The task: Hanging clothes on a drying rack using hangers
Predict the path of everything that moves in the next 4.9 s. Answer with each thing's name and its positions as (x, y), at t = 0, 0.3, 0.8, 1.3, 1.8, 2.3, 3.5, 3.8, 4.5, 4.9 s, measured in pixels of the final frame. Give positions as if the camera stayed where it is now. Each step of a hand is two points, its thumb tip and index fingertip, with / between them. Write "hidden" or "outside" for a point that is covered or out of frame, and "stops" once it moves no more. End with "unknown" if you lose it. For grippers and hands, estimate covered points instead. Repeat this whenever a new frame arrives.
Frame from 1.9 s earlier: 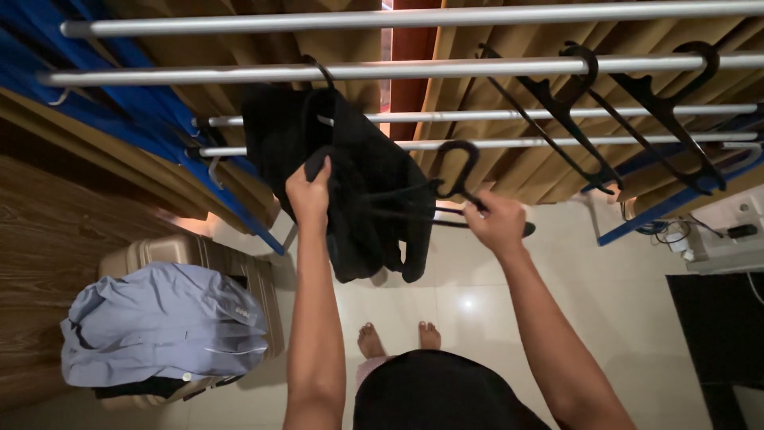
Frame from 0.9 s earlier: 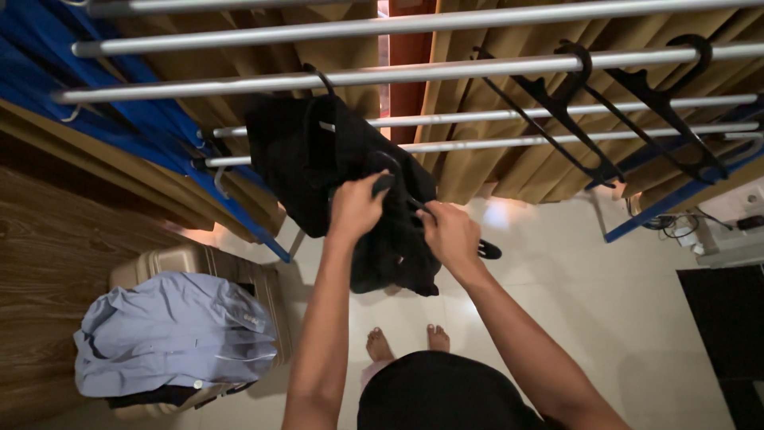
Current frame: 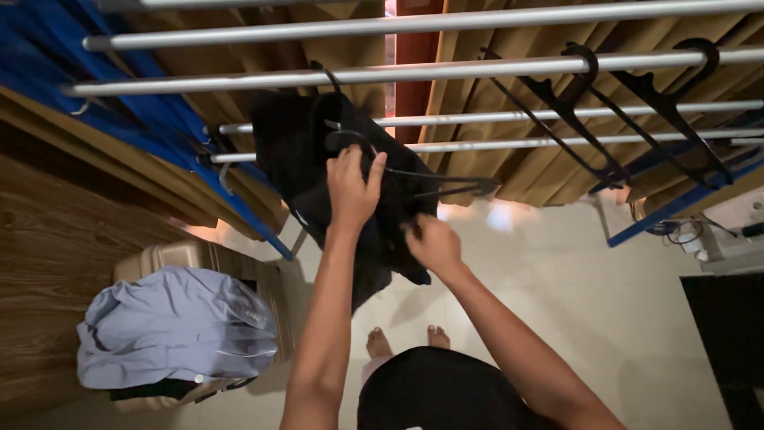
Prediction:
black shirt with orange patch: (382, 245) (381, 242) (378, 232) (380, 225) (399, 220) (369, 225) (402, 236) (410, 231) (465, 242) (490, 246)
black plastic hanger: (388, 182) (381, 192) (347, 194) (350, 184) (349, 180) (351, 192) (384, 196) (409, 191) (478, 171) (510, 181)
left hand: (385, 155)/(371, 160) (379, 159)/(371, 156) (345, 176)/(340, 148) (346, 175)/(338, 149) (349, 165)/(337, 170) (356, 168)/(354, 163) (398, 182)/(399, 164) (391, 171)/(398, 169) (447, 166)/(444, 155) (410, 184)/(406, 181)
right hand: (407, 231)/(415, 231) (412, 224)/(413, 216) (451, 176)/(447, 168) (437, 165)/(442, 163) (438, 169)/(443, 164) (384, 227)/(400, 195) (419, 221)/(423, 212) (440, 217)/(443, 215) (501, 206)/(506, 188) (530, 207)/(533, 197)

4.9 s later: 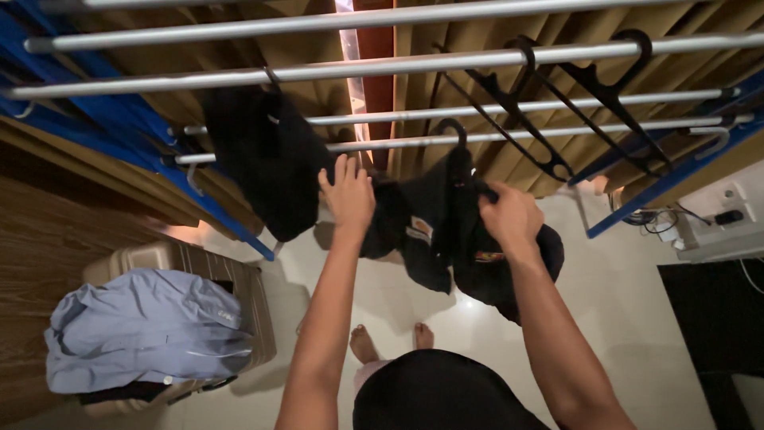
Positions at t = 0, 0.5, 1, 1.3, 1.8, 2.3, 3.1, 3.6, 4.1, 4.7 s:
black shirt with orange patch: (463, 239) (482, 231) (416, 195) (369, 188) (358, 180) (351, 184) (428, 159) stops
black plastic hanger: (461, 173) (474, 152) (407, 127) (365, 116) (348, 101) (343, 106) (338, 94) stops
left hand: (368, 178)/(364, 176) (354, 188)/(358, 182) (338, 180)/(340, 175) (338, 181)/(327, 129) (333, 177)/(323, 127) (327, 184)/(323, 144) (227, 229)/(204, 211) (172, 324)/(152, 322) (106, 355)/(104, 356) (100, 333)/(105, 333)
right hand: (483, 198)/(487, 188) (499, 182)/(503, 169) (433, 162)/(434, 147) (391, 150)/(394, 139) (371, 137)/(372, 127) (363, 140)/(368, 122) (219, 221)/(213, 185) (171, 307)/(165, 279) (131, 355)/(124, 346) (99, 357)/(93, 364)

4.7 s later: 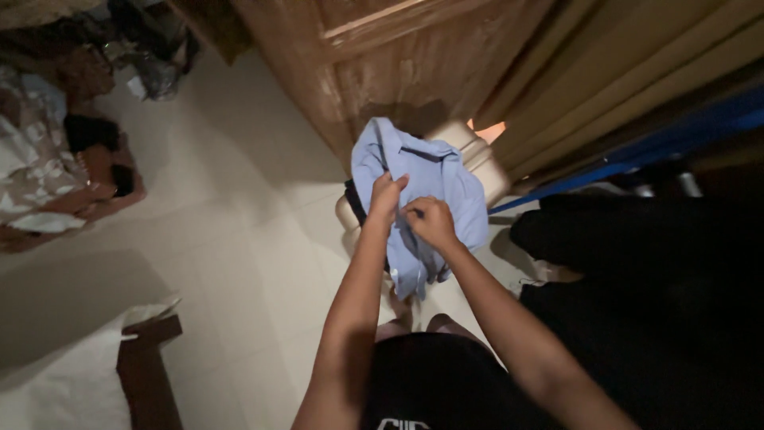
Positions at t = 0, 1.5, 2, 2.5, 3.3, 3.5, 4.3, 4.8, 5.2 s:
light blue collared shirt: (418, 193) (553, 352) outside outside outside outside outside outside outside
left hand: (407, 171)/(403, 168) (637, 395)/(667, 392) outside outside outside outside outside outside outside
right hand: (407, 212)/(401, 212) (656, 421)/(668, 413) outside outside outside outside outside outside outside

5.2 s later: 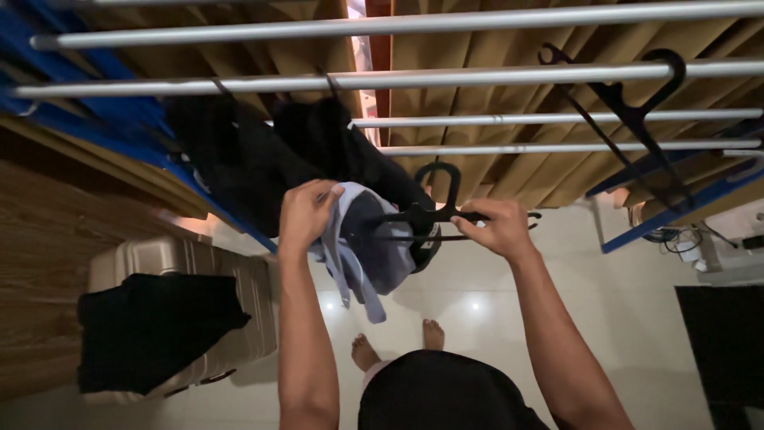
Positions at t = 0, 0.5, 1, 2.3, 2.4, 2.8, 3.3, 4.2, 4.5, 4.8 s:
light blue collared shirt: (358, 245) (344, 253) (340, 251) (319, 265) (322, 265) (340, 246) (350, 248) (341, 238) (336, 238) (327, 232)
black plastic hanger: (427, 220) (403, 221) (384, 229) (351, 209) (352, 209) (342, 208) (337, 210) (298, 211) (299, 201) (296, 193)
left hand: (342, 186)/(343, 190) (331, 193)/(333, 193) (358, 201)/(359, 206) (349, 191)/(334, 200) (346, 190)/(330, 199) (333, 192)/(323, 185) (324, 196)/(314, 191) (292, 193)/(278, 172) (290, 183)/(275, 175) (289, 173)/(275, 172)
right hand: (457, 218)/(462, 214) (430, 217)/(437, 216) (404, 228)/(410, 224) (374, 234)/(382, 250) (374, 235)/(382, 235) (402, 212)/(397, 206) (412, 202)/(410, 201) (418, 177)/(416, 170) (395, 193)/(397, 182) (398, 188)/(398, 184)

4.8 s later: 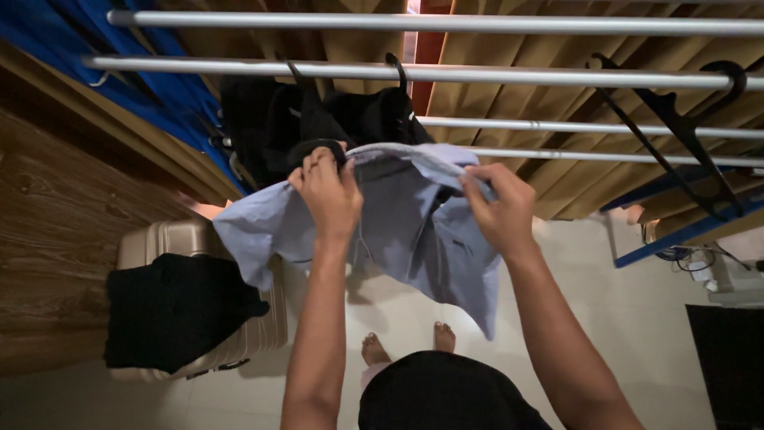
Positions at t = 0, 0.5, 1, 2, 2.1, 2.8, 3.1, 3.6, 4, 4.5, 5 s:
light blue collared shirt: (388, 215) (360, 221) (372, 229) (454, 252) (459, 253) (510, 247) (539, 248) (556, 244) (552, 234) (523, 196) (499, 176)
black plastic hanger: (358, 177) (359, 186) (390, 193) (459, 226) (466, 227) (521, 215) (556, 219) (562, 212) (565, 194) (533, 157) (488, 118)
left hand: (353, 156)/(338, 155) (363, 169)/(359, 174) (403, 186)/(396, 183) (439, 227)/(435, 209) (449, 223)/(443, 211) (481, 190)/(466, 191) (450, 196)/(450, 194) (460, 199)/(455, 194) (453, 219)/(441, 222) (487, 195)/(468, 162) (499, 150)/(474, 117)
right hand: (464, 176)/(464, 172) (432, 190)/(432, 160) (418, 216)/(421, 205) (487, 233)/(488, 223) (494, 235)/(496, 226) (549, 222)/(551, 213) (581, 226)/(587, 220) (593, 225)/(598, 218) (592, 216)/(601, 206) (558, 188)/(569, 177) (512, 144)/(521, 135)

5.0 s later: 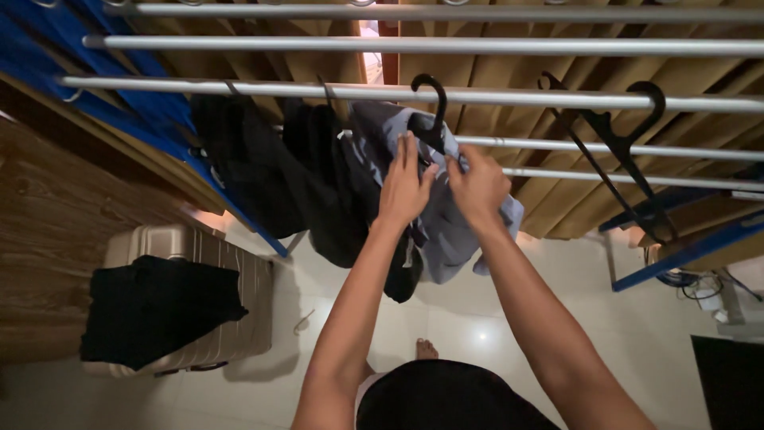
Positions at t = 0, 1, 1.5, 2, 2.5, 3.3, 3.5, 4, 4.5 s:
dark navy garment with white label: (160, 308) (160, 308) (160, 308) (160, 308) (162, 304) (140, 310) (156, 319) (124, 322) (143, 326)
left hand: (436, 166)/(412, 132) (306, 214)/(286, 198) (180, 256)/(163, 247) (135, 313)/(127, 309) (132, 327)/(129, 326) (47, 310)/(91, 317) (115, 298)/(109, 303) (126, 317)/(86, 318) (122, 314)/(89, 298)
right hand: (450, 159)/(459, 151) (324, 208)/(328, 182) (176, 260)/(174, 231) (139, 312)/(145, 295) (148, 327)/(156, 309) (82, 319)/(85, 325) (112, 299)/(118, 290) (93, 295)/(65, 303) (116, 333)/(114, 321)

